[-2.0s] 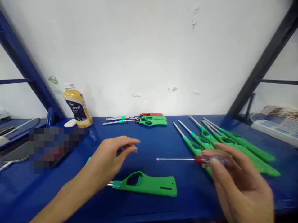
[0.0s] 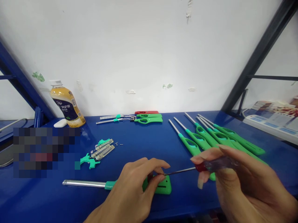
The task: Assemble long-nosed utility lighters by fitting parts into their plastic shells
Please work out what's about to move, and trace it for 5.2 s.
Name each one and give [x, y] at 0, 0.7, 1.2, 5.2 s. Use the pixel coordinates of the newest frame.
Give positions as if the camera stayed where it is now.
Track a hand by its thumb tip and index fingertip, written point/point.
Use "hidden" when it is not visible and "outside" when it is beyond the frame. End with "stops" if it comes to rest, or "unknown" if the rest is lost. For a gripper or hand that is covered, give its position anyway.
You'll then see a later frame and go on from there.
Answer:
red-handled screwdriver: [198, 168] [186, 169] [173, 163] [162, 166]
assembled green utility lighter: [113, 185] [119, 183] [119, 183] [105, 196]
left hand: [158, 174]/[170, 170] [162, 178]/[177, 168] [160, 189]/[170, 180] [143, 195]/[154, 179]
right hand: [213, 162]/[218, 150] [199, 164]/[187, 151] [175, 157]/[167, 148] [162, 165]/[156, 150]

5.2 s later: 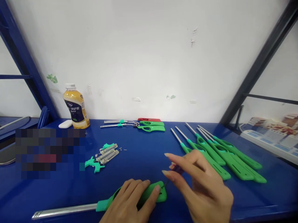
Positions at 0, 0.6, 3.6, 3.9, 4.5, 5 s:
red-handled screwdriver: [173, 172] [172, 174] [163, 164] [172, 160] [172, 163] [173, 163]
assembled green utility lighter: [111, 201] [111, 202] [194, 171] stops
green lighter shell cover half: [152, 128] [152, 128] [155, 128] [151, 140] [144, 145] [144, 145]
green lighter shell base half: [152, 130] [152, 130] [155, 130] [151, 143] [140, 161] [141, 161]
left hand: [147, 204]/[158, 188] [149, 208]/[158, 189] [150, 135]/[149, 129] [141, 149]/[142, 143] [138, 145]/[134, 147] [136, 160]/[137, 151]
right hand: [171, 171]/[169, 156] [176, 167]/[167, 154] [167, 183]/[160, 195] [173, 180]/[166, 190] [175, 192]/[164, 193] [170, 183]/[160, 188]

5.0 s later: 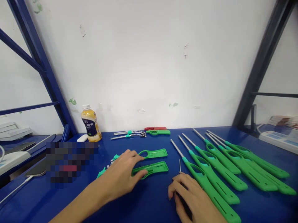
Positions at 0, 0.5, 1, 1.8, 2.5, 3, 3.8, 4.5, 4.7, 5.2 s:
green lighter shell base half: [149, 170] [150, 177] [152, 187] [154, 188] [150, 200] [151, 200] [150, 203] [147, 203] stops
metal nozzle tube with wires: [128, 136] [128, 136] [128, 136] [128, 135] [114, 187] [113, 193] [112, 203] stops
left hand: [144, 169]/[145, 160] [141, 188]/[143, 176] [128, 144]/[127, 142] [128, 139]/[128, 134] [105, 192]/[111, 184] unknown
right hand: [179, 193]/[169, 198] [181, 189]/[173, 189] [168, 201]/[166, 193] [173, 194]/[167, 197] [171, 207]/[165, 208] [172, 205]/[167, 210] [169, 206]/[164, 205] [157, 199]/[155, 204] [158, 203]/[155, 206] [158, 203]/[156, 209]

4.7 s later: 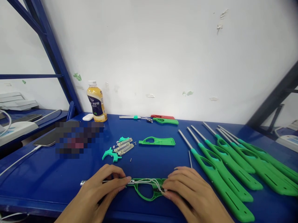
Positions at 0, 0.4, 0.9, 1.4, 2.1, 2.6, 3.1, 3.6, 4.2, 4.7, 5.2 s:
green lighter shell base half: [155, 188] [155, 187] [155, 188] [157, 187] [158, 188] [158, 192] [160, 192] [158, 192] [158, 191] [158, 191] [157, 189]
metal nozzle tube with wires: [121, 183] [120, 182] [121, 183] [125, 181] [103, 182] [107, 181] [110, 179] [109, 179] [98, 185] [98, 187] [97, 188]
teal plastic trigger: [116, 157] [116, 158] [113, 154] [146, 187] [152, 189] [154, 192] [155, 191] [154, 191] [153, 186] stops
left hand: [119, 182]/[133, 180] [112, 163]/[118, 156] [110, 152]/[110, 155] [130, 182]/[143, 186] [132, 186]/[149, 184] [137, 188]/[149, 192] [135, 186]/[151, 186] [136, 185]/[150, 185] [137, 178]/[147, 180] [137, 178]/[148, 180] [138, 178]/[146, 182]
right hand: [166, 189]/[163, 191] [167, 189]/[163, 193] [167, 187]/[164, 192] [167, 188]/[165, 194] [167, 190]/[164, 196] [167, 191]/[166, 198] [162, 198]/[159, 185] [157, 195]/[155, 188] [156, 191]/[155, 186] [156, 193]/[156, 192] [153, 193]/[155, 195]

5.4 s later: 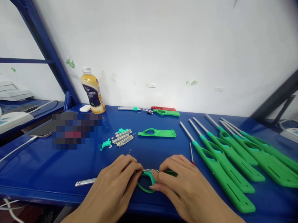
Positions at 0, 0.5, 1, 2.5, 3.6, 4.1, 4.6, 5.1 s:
metal nozzle tube with wires: [93, 181] [93, 184] [92, 186] [95, 186] stops
left hand: [137, 170]/[144, 173] [137, 168]/[143, 173] [136, 169]/[147, 170] [147, 180]/[150, 178] [146, 177]/[152, 178] [147, 176]/[151, 180] [148, 180]/[151, 179] [146, 181]/[150, 185]
right hand: [153, 183]/[155, 187] [154, 182]/[152, 183] [157, 182]/[149, 176] [166, 178]/[160, 181] [175, 181]/[162, 187] [181, 180]/[171, 191] [169, 173]/[179, 193] [164, 181]/[176, 192]

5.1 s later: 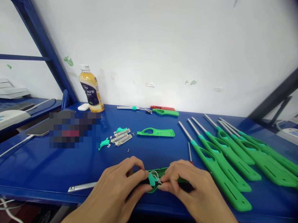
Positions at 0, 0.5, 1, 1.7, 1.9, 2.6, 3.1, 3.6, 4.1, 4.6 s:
left hand: [145, 181]/[148, 184] [144, 183]/[151, 182] [144, 183]/[151, 182] [145, 182]/[153, 181] [145, 182]/[151, 182] [146, 179]/[150, 181] [146, 179]/[150, 180] [148, 179]/[153, 177] stops
right hand: [162, 181]/[175, 192] [166, 170]/[155, 172] [167, 168]/[158, 176] [165, 183]/[163, 189] [164, 179]/[161, 186] [168, 178]/[161, 187] [166, 178]/[162, 186] [164, 176]/[161, 186] [163, 175]/[161, 185] [167, 179]/[160, 188]

